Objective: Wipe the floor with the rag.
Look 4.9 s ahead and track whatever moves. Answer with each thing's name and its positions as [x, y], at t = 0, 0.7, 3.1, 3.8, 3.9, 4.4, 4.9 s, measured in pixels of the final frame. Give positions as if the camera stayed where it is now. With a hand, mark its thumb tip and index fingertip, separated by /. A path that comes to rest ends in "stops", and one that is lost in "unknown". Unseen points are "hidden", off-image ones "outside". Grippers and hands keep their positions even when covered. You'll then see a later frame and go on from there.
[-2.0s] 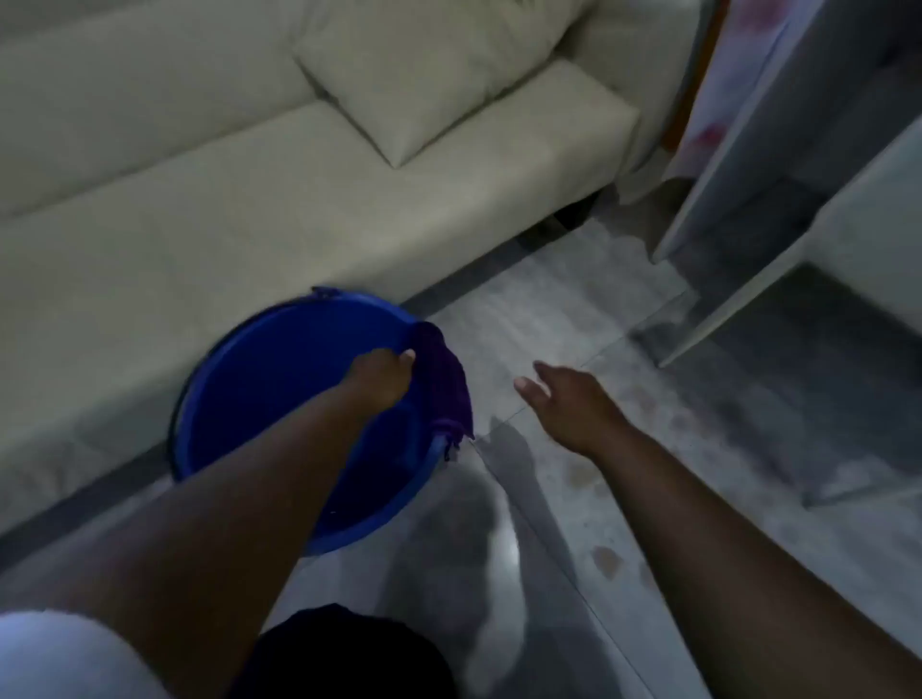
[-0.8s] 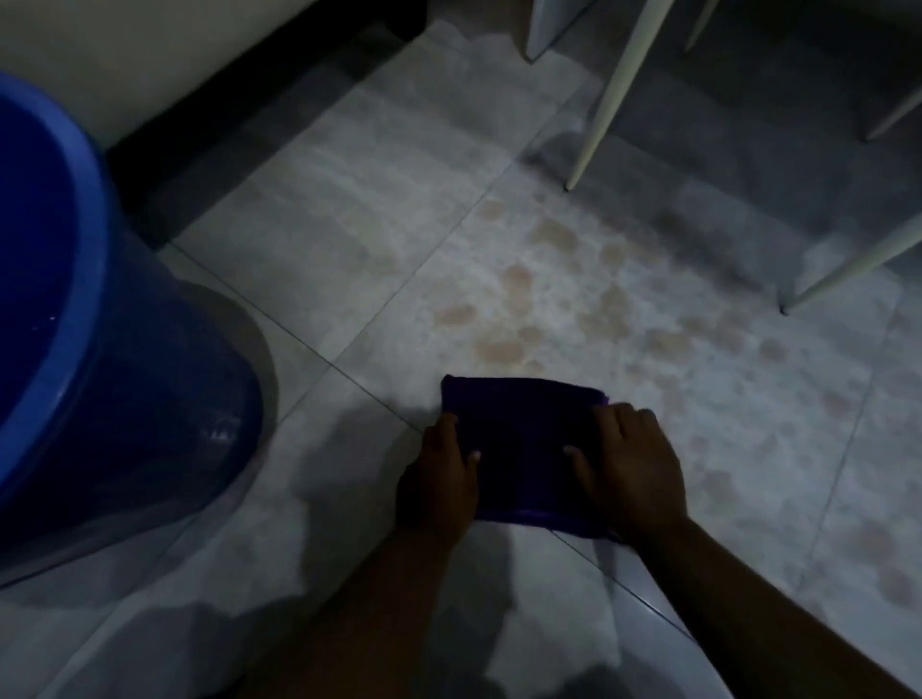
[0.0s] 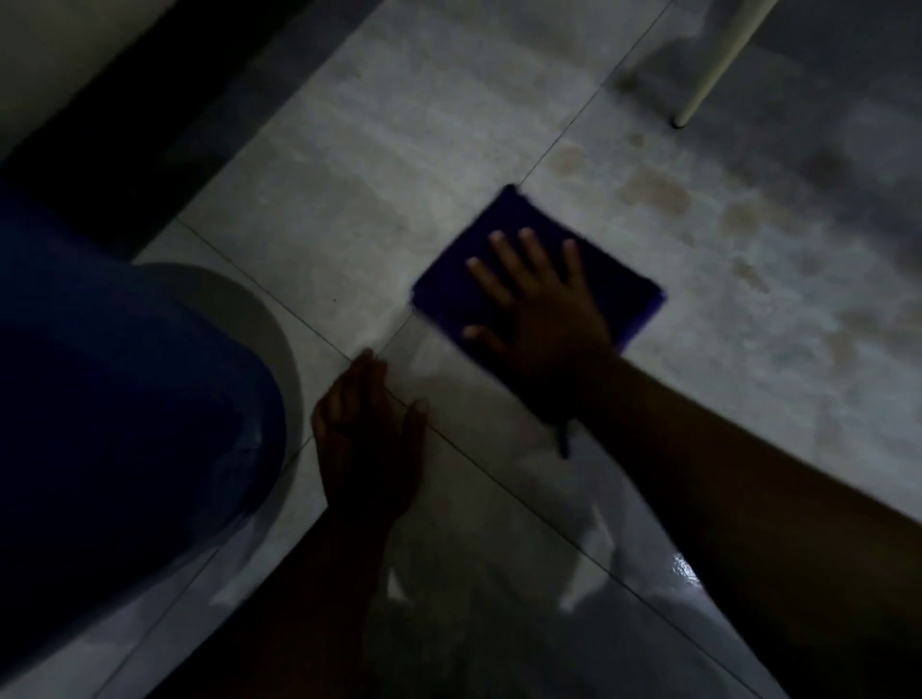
purple rag: [536, 298] [517, 251] [879, 172] [606, 99] [614, 144] [879, 188] outside
left hand: [417, 397]/[377, 356] [490, 329]/[422, 292] [631, 289]/[572, 238] [642, 292]/[580, 234] [638, 294]/[577, 233] [626, 295]/[570, 240] [616, 297]/[567, 240]
right hand: [470, 325]/[478, 262] [472, 284]/[462, 225] [812, 165]/[843, 121] [558, 100]/[587, 54] [572, 155]/[574, 106] [809, 158]/[861, 115] [894, 365]/outside

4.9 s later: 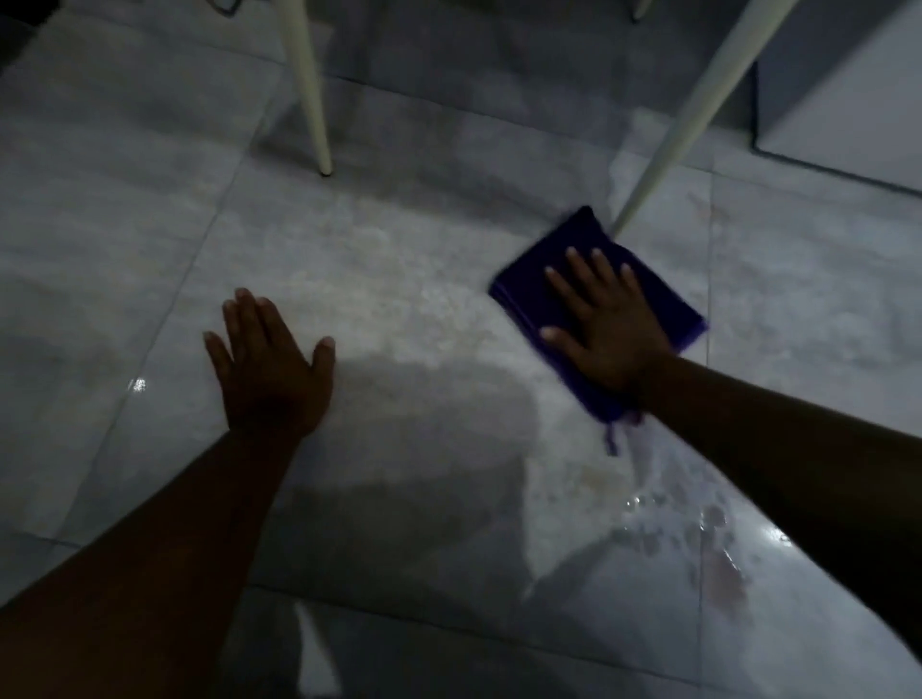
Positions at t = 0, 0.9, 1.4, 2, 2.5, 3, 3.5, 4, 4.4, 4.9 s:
purple rag: [598, 311] [675, 614] [646, 501] [687, 329] [686, 197] [882, 271] outside [908, 693] [689, 546] [598, 376]
left hand: [326, 345]/[261, 307] [478, 421]/[436, 371] [564, 342]/[531, 295] [577, 344]/[539, 289] [576, 341]/[535, 288] [573, 342]/[535, 288] [573, 344]/[539, 287] [566, 344]/[527, 284] [529, 432]/[498, 374] [353, 474]/[324, 415]
right hand: [544, 324]/[551, 264] [656, 671]/[615, 591] [620, 553]/[593, 478] [652, 359]/[637, 298] [634, 195]/[648, 154] [832, 247]/[864, 219] [912, 442]/outside outside/[818, 630] [646, 591]/[632, 511] [549, 412]/[535, 336]

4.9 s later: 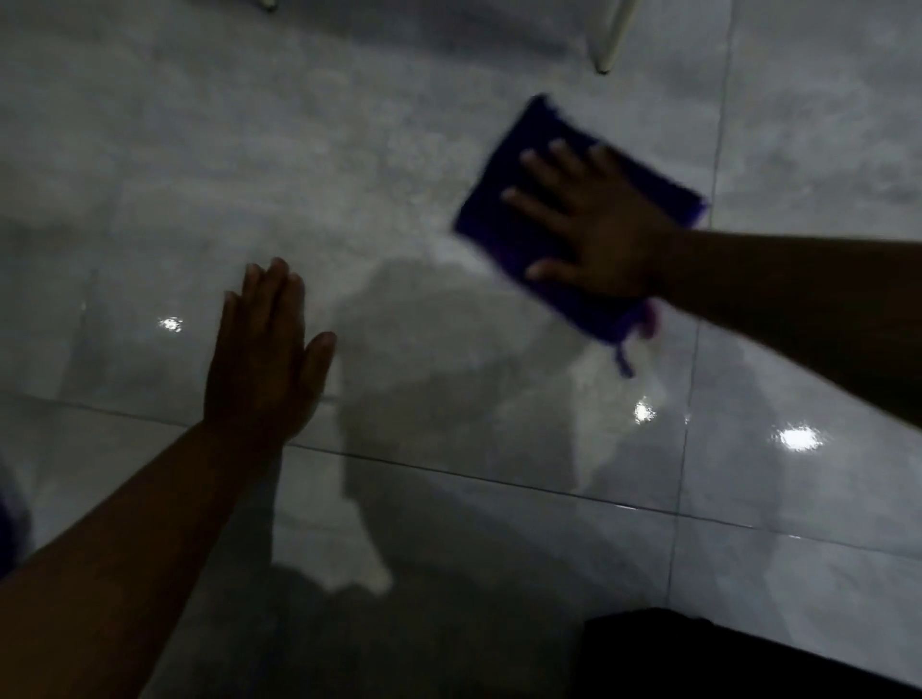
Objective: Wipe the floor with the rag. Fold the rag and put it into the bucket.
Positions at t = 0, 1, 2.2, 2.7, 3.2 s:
purple rag: [579, 219] [504, 329] [444, 447] [479, 339] [473, 348]
left hand: [326, 334]/[292, 279] [193, 327]/[158, 285] [214, 318]/[163, 288] [311, 312]/[298, 306] [405, 288]/[383, 296]
right hand: [526, 263]/[511, 182] [496, 381]/[440, 333] [420, 502]/[383, 424] [450, 393]/[421, 314] [483, 329]/[526, 264]

